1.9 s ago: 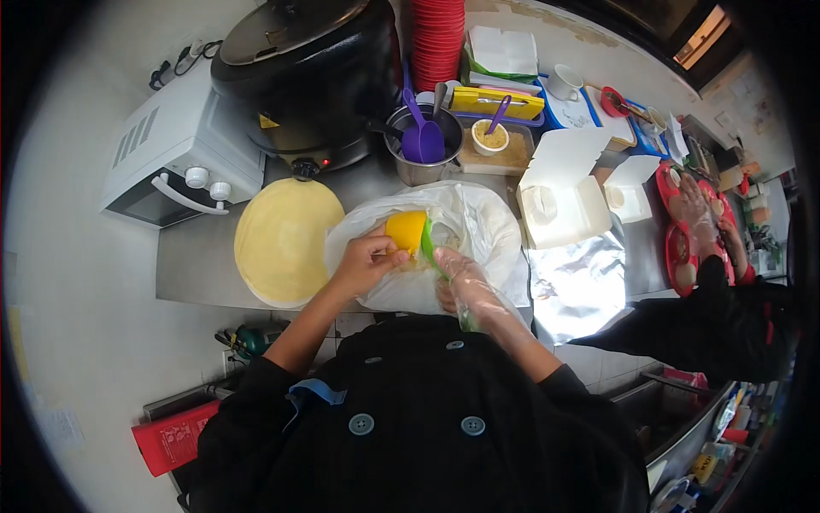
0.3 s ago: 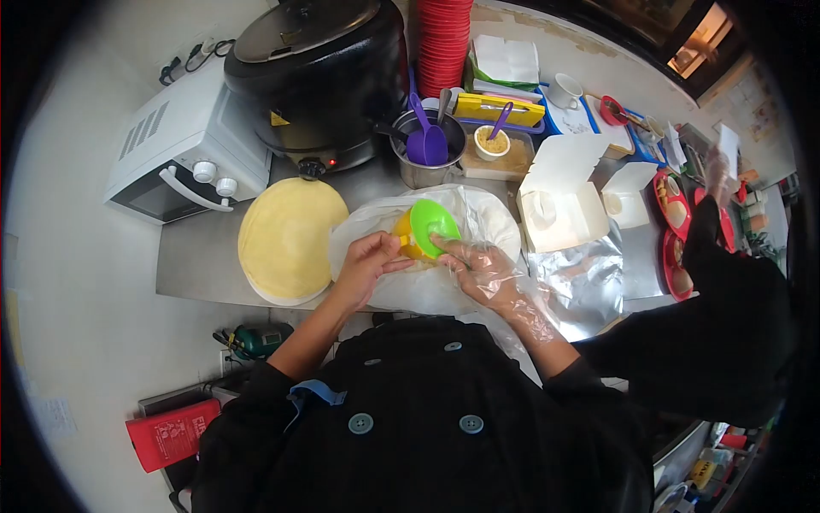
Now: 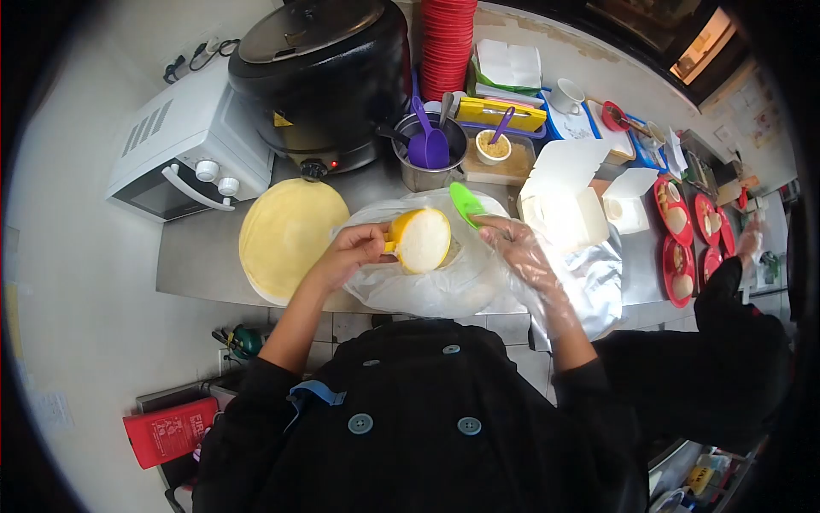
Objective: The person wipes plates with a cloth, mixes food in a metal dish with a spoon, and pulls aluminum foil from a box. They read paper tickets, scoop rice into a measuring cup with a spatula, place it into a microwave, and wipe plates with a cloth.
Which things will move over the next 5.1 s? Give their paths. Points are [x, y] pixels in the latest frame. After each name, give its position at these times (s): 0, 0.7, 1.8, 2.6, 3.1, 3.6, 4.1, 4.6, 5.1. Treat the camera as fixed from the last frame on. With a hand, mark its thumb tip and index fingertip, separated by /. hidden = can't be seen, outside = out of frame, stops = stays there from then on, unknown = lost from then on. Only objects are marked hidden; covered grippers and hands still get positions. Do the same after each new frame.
yellow measuring cup: [419, 240] [415, 217] [401, 201] [217, 301] [179, 213] [174, 164] hidden hidden hidden
green rice spatula: [468, 206] [455, 228] [458, 216] hidden hidden hidden hidden [450, 252] [450, 252]
white microwave door: [167, 195] [167, 195] [167, 195] [146, 202] [121, 243] [129, 239] [162, 195] stops
left hand: [382, 238]/[381, 248] [396, 214]/[397, 227] [368, 228]/[373, 237] [225, 330]/[239, 333] [195, 228]/[203, 222] [193, 175]/[184, 176] [222, 213]/[225, 212] [232, 182]/[229, 196] [333, 192]/[331, 179]
right hand: [480, 234]/[472, 225] [477, 260]/[471, 240] [475, 230]/[460, 233] [177, 212]/[179, 202] [139, 313]/[140, 293] [150, 320]/[137, 304] [182, 197]/[173, 192] [308, 243]/[307, 235] [466, 357]/[474, 341]

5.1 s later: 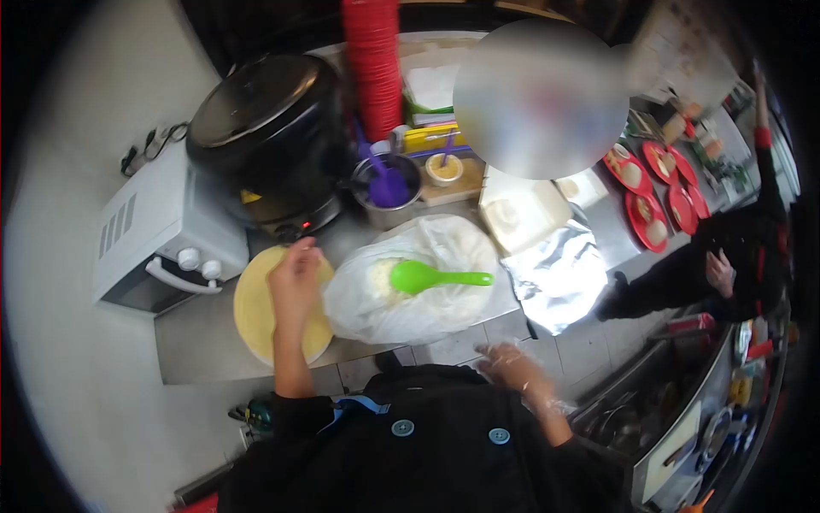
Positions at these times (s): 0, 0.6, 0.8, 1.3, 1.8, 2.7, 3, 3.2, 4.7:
left hand: [316, 252]/[310, 241] [608, 387]/[611, 373] [622, 400]/[622, 390] [674, 358]/[676, 349] [684, 336]/[682, 330] [717, 263]/[714, 259] [722, 245]/[718, 242] [724, 239]/[721, 237] [706, 206]/[703, 206]
right hand: [477, 365]/[479, 348] [587, 403]/[588, 393] [602, 408]/[602, 405] [662, 371]/[659, 370] [684, 348]/[680, 349] [675, 281]/[672, 280] [680, 296]/[678, 299] [683, 307]/[682, 310] [719, 180]/[717, 178]

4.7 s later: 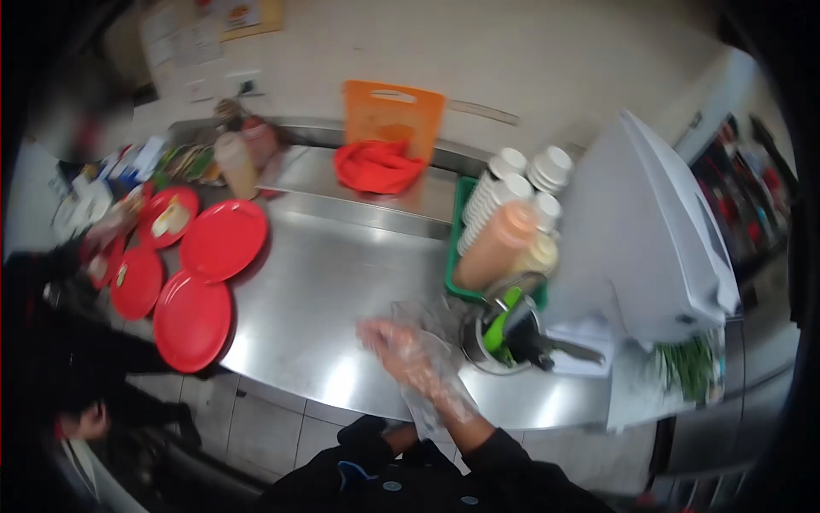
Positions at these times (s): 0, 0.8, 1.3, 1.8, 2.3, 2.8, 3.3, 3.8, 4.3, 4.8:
red oval plate: hidden [370, 446] [281, 499] [272, 493] [247, 426] [276, 466] [259, 480] [289, 484] [220, 496] outside
red cloth: [378, 167] [350, 191] [273, 473] [301, 382] [330, 393] [331, 348] [280, 452] [327, 396] [299, 495] [302, 404]
left hand: [438, 399]/[439, 396] [319, 466]/[325, 459] outside outside outside/[204, 496] outside/[213, 486] outside/[232, 510] outside outside outside
right hand: [368, 337]/[363, 327] [363, 216]/[362, 207] outside/[247, 504] [275, 420]/[268, 383] [302, 447]/[289, 403] [301, 464]/[288, 389] outside/[254, 511] [308, 416]/[283, 395] outside [269, 446]/[271, 420]

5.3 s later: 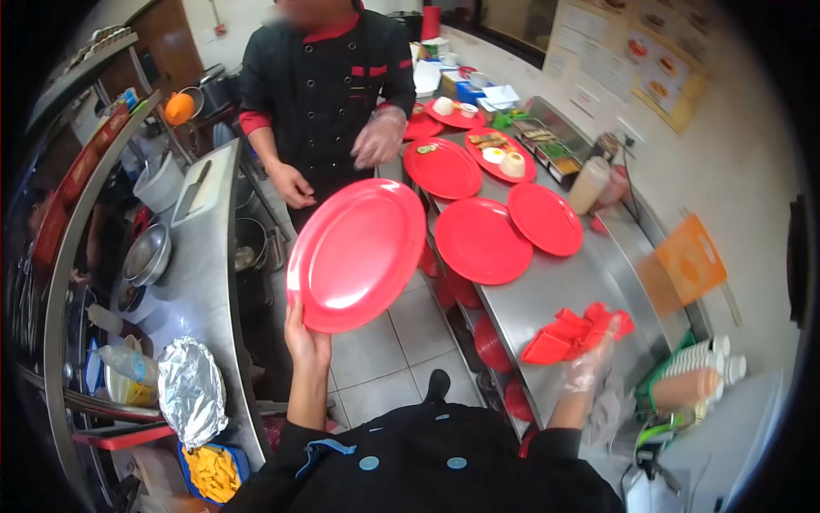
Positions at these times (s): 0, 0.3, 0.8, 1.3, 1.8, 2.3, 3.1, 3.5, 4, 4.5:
red oval plate: [357, 255] [342, 227] [553, 286] [606, 310] stops
red oval plate: hidden hidden hidden [424, 242] [425, 243] [357, 206] [580, 276] [626, 232] [542, 242] [580, 238]
red cloth: [575, 333] [591, 286] [613, 340] [550, 346] [531, 343] [596, 280] [655, 266] [584, 206] [613, 271] [622, 240]
left hand: [295, 295]/[305, 283] [282, 261]/[285, 254] [436, 306]/[445, 316] [427, 243]/[422, 243] [417, 248]/[418, 249] [316, 206]/[328, 205] [544, 268]/[566, 248] [572, 272]/[596, 223] [529, 160]/[554, 191] [543, 203]/[554, 227]
right hand: [618, 318]/[601, 309] [602, 267]/[596, 267] [604, 336]/[602, 332] [554, 325]/[560, 332] [545, 310]/[557, 317] [576, 279]/[609, 272] [635, 263]/[662, 258] [595, 260]/[593, 243] [604, 269]/[632, 262] [594, 248]/[618, 237]

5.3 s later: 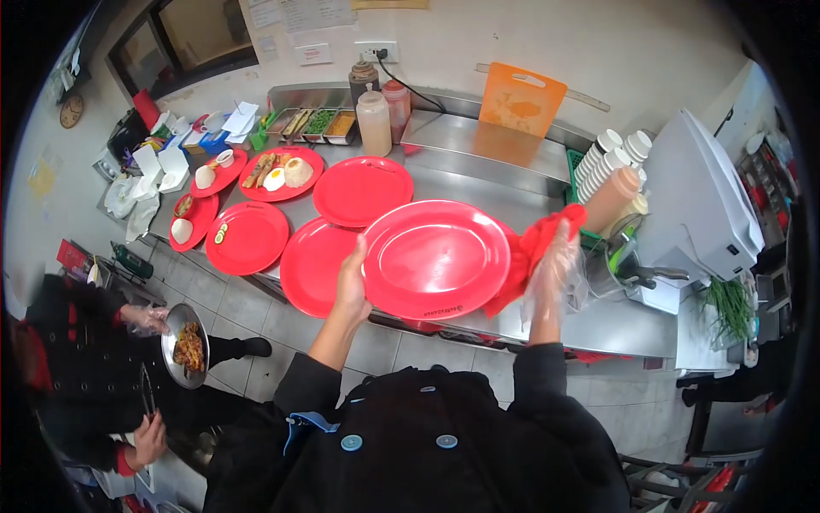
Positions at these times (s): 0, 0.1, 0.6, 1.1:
red oval plate: [436, 260] [430, 253] [451, 252] [460, 251]
red cloth: [534, 250] [530, 241] [505, 229] [555, 231]
left hand: [360, 235]/[389, 234] [369, 233]/[395, 231] [400, 224]/[423, 228] [418, 231]/[408, 223]
right hand: [562, 220]/[554, 216] [540, 225]/[538, 212] [501, 234]/[513, 212] [556, 227]/[576, 205]

